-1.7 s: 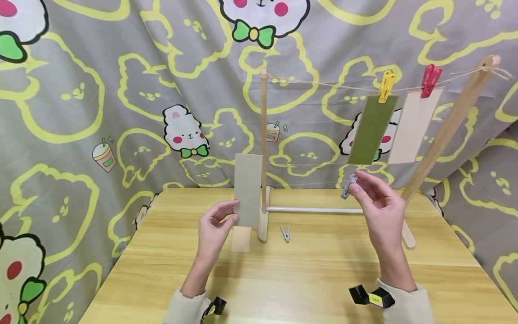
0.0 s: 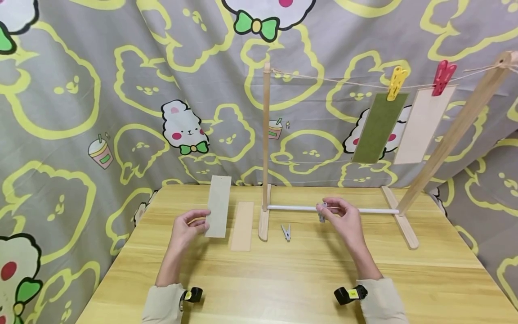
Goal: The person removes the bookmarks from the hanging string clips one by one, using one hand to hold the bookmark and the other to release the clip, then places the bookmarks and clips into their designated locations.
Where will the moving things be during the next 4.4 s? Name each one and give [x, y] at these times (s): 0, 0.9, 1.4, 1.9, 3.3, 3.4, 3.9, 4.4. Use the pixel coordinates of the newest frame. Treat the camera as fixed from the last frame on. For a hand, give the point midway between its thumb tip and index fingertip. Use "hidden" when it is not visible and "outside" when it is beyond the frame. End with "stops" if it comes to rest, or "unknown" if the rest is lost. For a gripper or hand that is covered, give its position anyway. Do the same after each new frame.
gray bookmark: [218, 207] [219, 221] [219, 225] stops
gray clothespin: [321, 212] [311, 228] [305, 232] stops
left hand: [208, 221] [209, 232] [210, 235] [210, 237] [209, 234] [209, 232] [210, 227] [219, 220]
right hand: [322, 204] [311, 220] [305, 224] [303, 227] [305, 226] [305, 224] [309, 215] [314, 209]

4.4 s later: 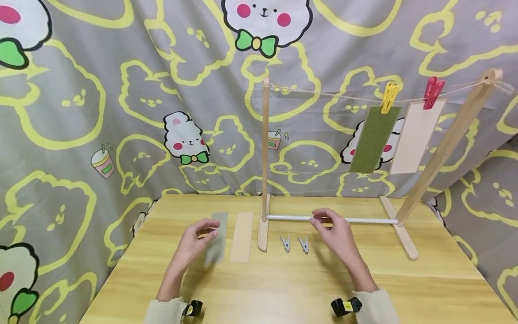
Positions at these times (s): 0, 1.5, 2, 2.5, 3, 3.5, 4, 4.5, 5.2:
left hand: [218, 229] [260, 224] [283, 216] [311, 202] [328, 186] [345, 175] [355, 167] [359, 165] [354, 163]
right hand: [313, 218] [331, 201] [346, 195] [375, 181] [399, 161] [413, 128] [411, 94] [399, 80] [395, 81]

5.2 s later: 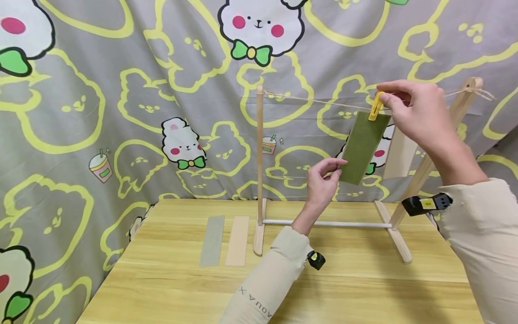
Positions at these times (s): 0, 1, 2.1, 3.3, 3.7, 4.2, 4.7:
green bookmark: [364, 148] [344, 151] [320, 168] [275, 197] [255, 198] [227, 202] [203, 215]
yellow clothespin: [376, 105] [387, 93] [391, 148] [362, 194] [354, 199] [341, 207] [330, 224]
left hand: [345, 167] [328, 170] [303, 188] [264, 219] [246, 220] [217, 224] [191, 234]
right hand: [381, 88] [398, 77] [403, 140] [371, 190] [362, 194] [343, 201] [329, 216]

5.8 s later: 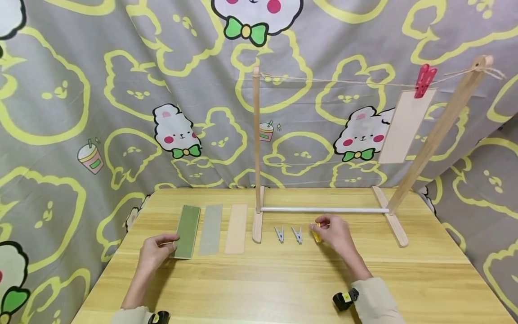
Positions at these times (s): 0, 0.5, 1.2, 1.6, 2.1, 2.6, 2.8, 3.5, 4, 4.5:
left hand: [175, 245] [176, 248] [182, 237] [201, 226] [230, 220] [272, 208] [291, 203] [341, 180] [361, 170] [377, 162]
right hand: [315, 227] [313, 230] [322, 224] [335, 212] [358, 198] [389, 178] [400, 171] [431, 136] [442, 120] [455, 93]

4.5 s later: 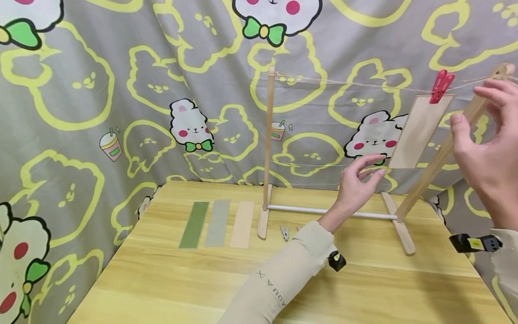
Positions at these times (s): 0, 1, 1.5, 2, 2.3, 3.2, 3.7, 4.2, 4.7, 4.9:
cream white bookmark: [420, 131] [421, 133] [416, 135] [408, 136] [400, 141] [365, 154] [337, 160] [310, 169] [272, 180] [258, 181]
red clothespin: [440, 86] [439, 87] [435, 87] [445, 71] [459, 56] [453, 96] [450, 117] [429, 163] [405, 191] [401, 194]
left hand: [389, 165] [405, 151] [395, 151] [389, 153] [380, 157] [349, 169] [324, 176] [296, 185] [260, 196] [245, 197]
right hand: [472, 98] [454, 63] [447, 64] [462, 50] [480, 38] unknown

